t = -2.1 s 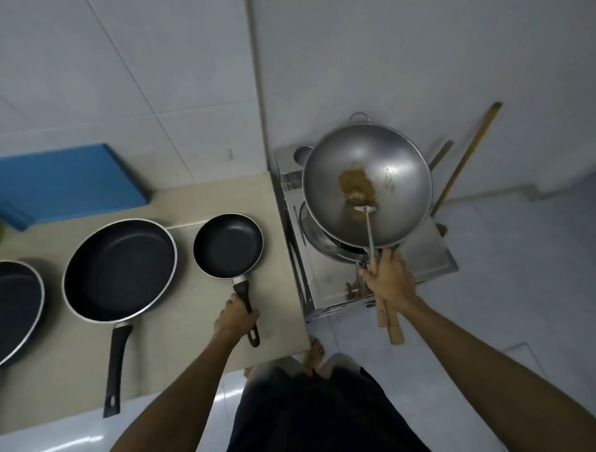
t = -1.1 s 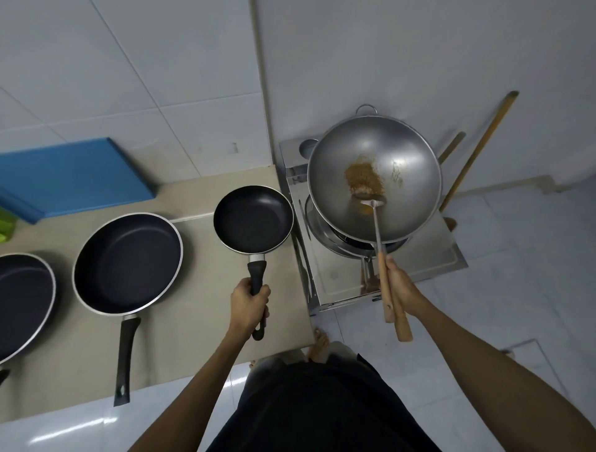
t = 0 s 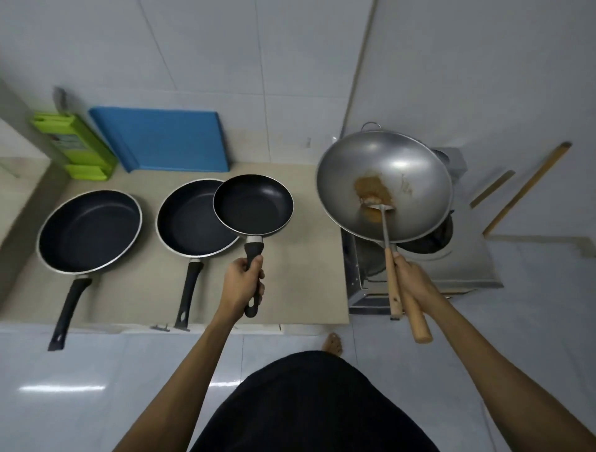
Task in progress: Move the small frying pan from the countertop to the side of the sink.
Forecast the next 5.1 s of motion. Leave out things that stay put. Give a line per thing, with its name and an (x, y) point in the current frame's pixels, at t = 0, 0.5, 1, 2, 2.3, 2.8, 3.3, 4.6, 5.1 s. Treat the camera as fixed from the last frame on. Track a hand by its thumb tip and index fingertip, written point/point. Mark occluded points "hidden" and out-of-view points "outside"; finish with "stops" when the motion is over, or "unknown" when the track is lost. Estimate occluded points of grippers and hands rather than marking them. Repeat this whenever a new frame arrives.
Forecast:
small black frying pan: (253, 205) (65, 243) outside outside outside outside outside outside outside
steel wok with spatula: (385, 186) (259, 184) (103, 173) outside outside outside outside outside outside
left hand: (260, 259)/(259, 274) (94, 298)/(94, 316) outside outside outside outside outside outside outside
right hand: (395, 251)/(387, 276) (276, 251)/(278, 277) (133, 238)/(146, 268) outside outside outside outside outside outside

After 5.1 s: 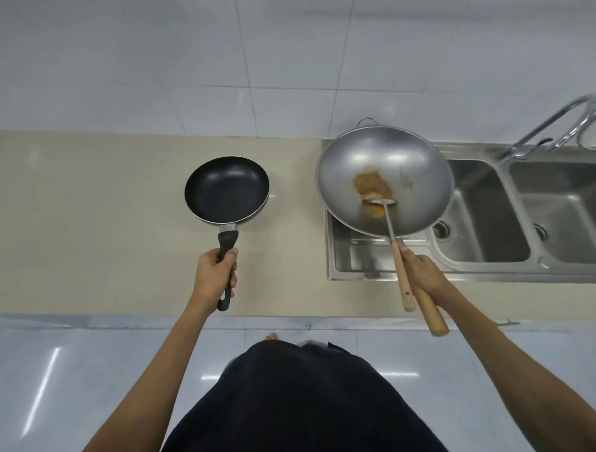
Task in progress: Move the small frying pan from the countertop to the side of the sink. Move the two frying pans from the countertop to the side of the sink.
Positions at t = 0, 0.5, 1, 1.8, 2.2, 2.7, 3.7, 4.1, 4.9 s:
small black frying pan: (227, 190) (227, 170) (228, 168) (234, 171) (235, 171) (234, 172) (241, 179) (241, 179) hidden
left hand: (234, 251)/(232, 266) (227, 230)/(224, 234) (231, 222)/(230, 228) (236, 223)/(237, 227) (235, 225)/(236, 226) (240, 228)/(238, 228) (262, 228)/(238, 216) (366, 219)/(348, 192) outside
right hand: (404, 244)/(400, 274) (398, 240)/(395, 271) (394, 243)/(387, 268) (389, 248)/(381, 270) (387, 242)/(381, 265) (362, 253)/(382, 259) (383, 246)/(406, 249) (493, 256)/(505, 260) outside

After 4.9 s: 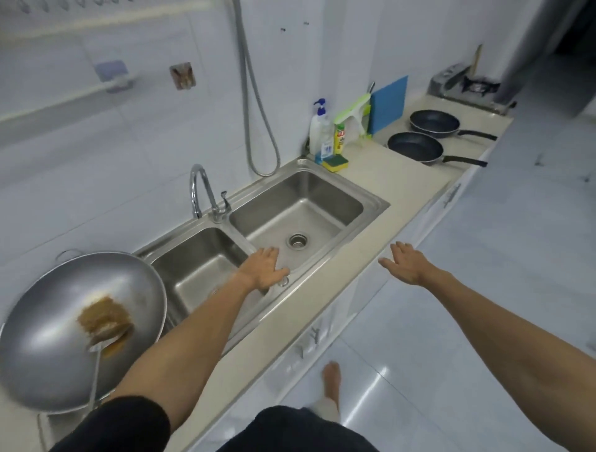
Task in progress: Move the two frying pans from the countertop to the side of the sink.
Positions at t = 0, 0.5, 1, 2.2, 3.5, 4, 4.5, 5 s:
large black frying pan: (415, 147) (415, 147) (415, 147) (415, 147) (406, 157) (407, 155) (418, 132) (404, 127)
large black frying pan: (435, 122) (435, 122) (435, 122) (435, 122) (436, 120) (436, 119) (447, 106) (430, 99)
left hand: (287, 267)/(276, 248) (365, 196)/(355, 181) (430, 168)/(418, 159) (464, 135)/(443, 135) (456, 154)/(455, 162) (454, 153)/(457, 159) (468, 130)/(473, 137) (470, 130)/(477, 139)
right hand: (382, 258)/(394, 244) (438, 196)/(450, 194) (492, 171)/(501, 171) (485, 127)/(485, 125) (470, 128)/(473, 135) (466, 128)/(472, 132) (478, 111)/(485, 116) (474, 103)/(481, 108)

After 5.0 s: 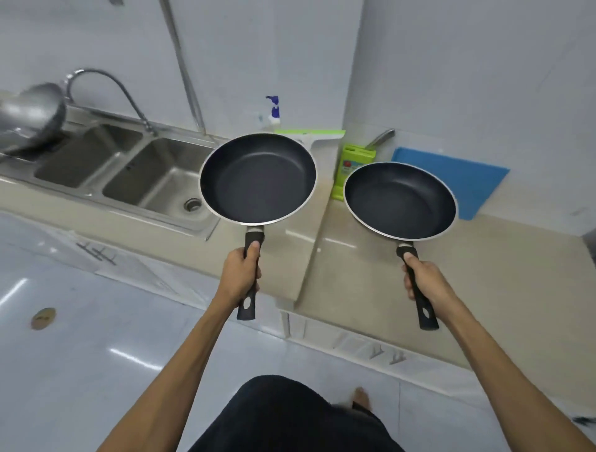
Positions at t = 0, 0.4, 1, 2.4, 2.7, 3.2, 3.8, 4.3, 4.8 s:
large black frying pan: (258, 179) (123, 180) outside outside outside outside outside outside outside
large black frying pan: (400, 201) (276, 175) (138, 115) outside outside outside outside outside outside
left hand: (254, 243)/(257, 264) (125, 238)/(130, 258) outside outside outside outside outside outside outside
right hand: (406, 255)/(403, 271) (288, 223)/(287, 240) (160, 144)/(164, 158) outside outside outside outside outside outside

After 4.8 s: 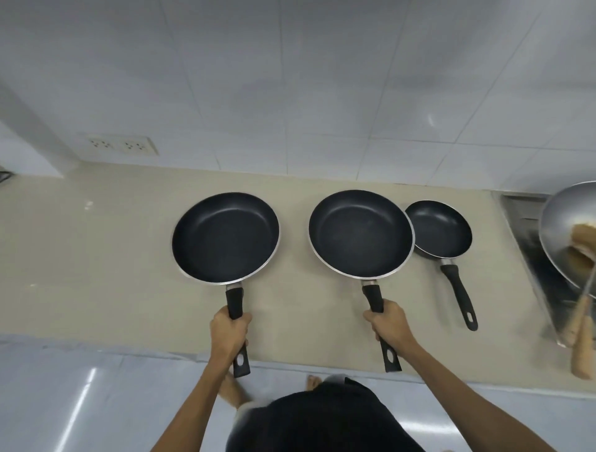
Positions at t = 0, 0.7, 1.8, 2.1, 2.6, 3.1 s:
large black frying pan: (226, 238) (238, 225) (251, 227) stops
large black frying pan: (361, 234) (347, 228) (354, 227) stops
left hand: (245, 319)/(240, 321) (248, 300)/(243, 300) (258, 301)/(253, 300) (259, 300)/(253, 300) (259, 299)/(253, 299) (266, 310)/(249, 307)
right hand: (370, 317)/(374, 319) (354, 305)/(357, 308) (362, 304)/(365, 306) (357, 303)/(361, 305) (354, 299)/(362, 302) (349, 299)/(367, 301)

